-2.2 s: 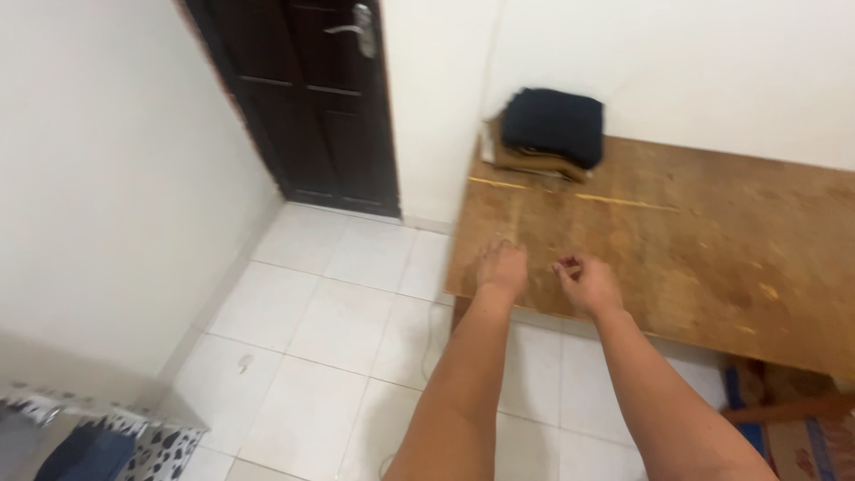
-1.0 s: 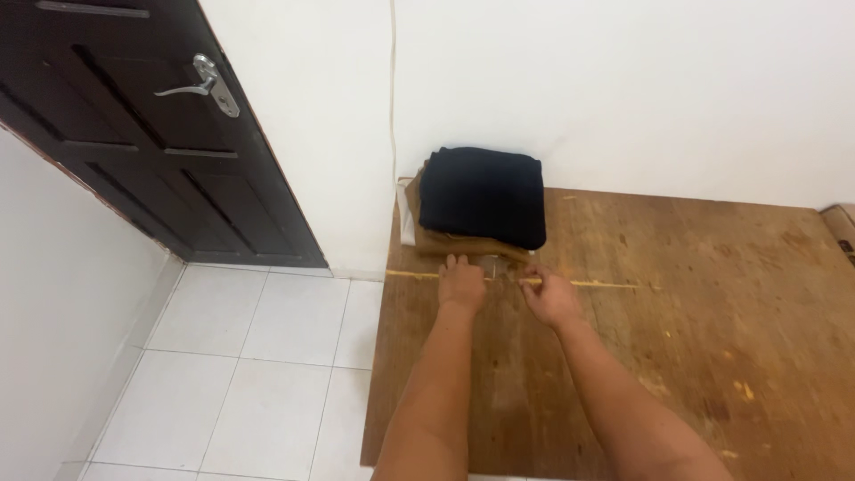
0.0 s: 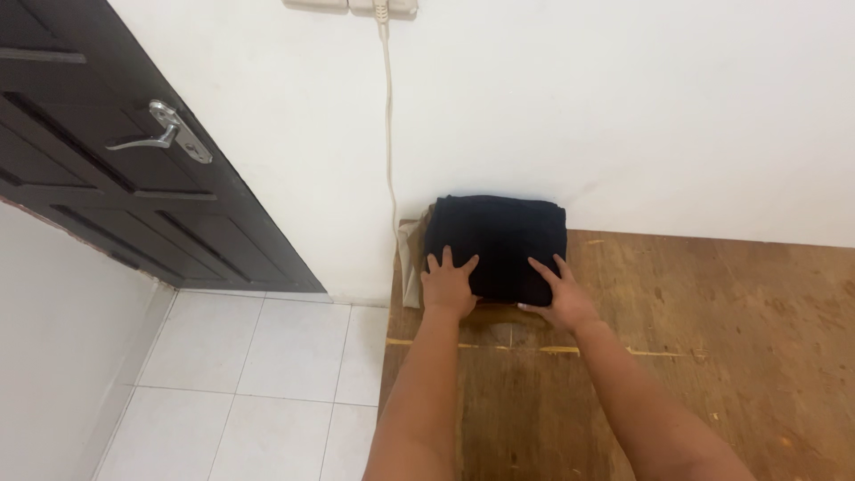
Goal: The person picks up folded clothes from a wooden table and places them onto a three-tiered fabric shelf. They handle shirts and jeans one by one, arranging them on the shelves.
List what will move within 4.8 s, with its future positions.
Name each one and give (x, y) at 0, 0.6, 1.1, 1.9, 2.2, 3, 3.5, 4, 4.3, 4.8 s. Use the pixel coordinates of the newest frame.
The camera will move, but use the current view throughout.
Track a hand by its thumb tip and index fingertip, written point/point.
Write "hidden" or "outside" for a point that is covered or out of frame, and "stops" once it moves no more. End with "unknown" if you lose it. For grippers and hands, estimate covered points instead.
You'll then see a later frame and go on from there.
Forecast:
folded black garment: (497, 249) (505, 229) (544, 239) (404, 444) outside outside outside outside outside outside
left hand: (476, 301)/(475, 258) (480, 251)/(486, 227) (504, 241)/(498, 228) outside outside outside outside outside outside outside
right hand: (521, 309)/(531, 259) (552, 271)/(554, 231) (597, 232)/(587, 210) (441, 410)/(422, 384) outside outside outside outside outside outside

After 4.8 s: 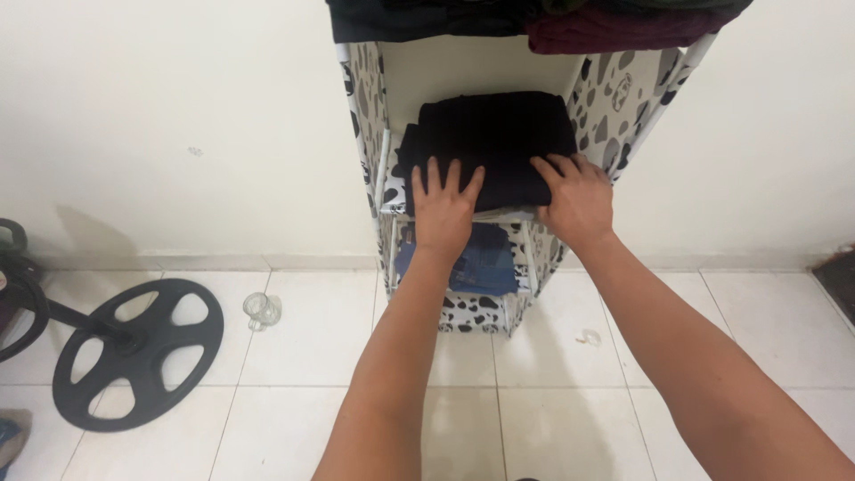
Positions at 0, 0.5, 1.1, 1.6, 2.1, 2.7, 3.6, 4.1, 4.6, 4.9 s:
left hand: (462, 201)/(480, 164) (457, 177)/(479, 150) (488, 189)/(469, 154) (517, 170)/(509, 140) (662, 146)/(666, 106) outside unknown
right hand: (545, 204)/(535, 158) (547, 194)/(534, 152) (528, 202)/(537, 148) (587, 164)/(578, 131) (823, 184)/(787, 160) outside unknown

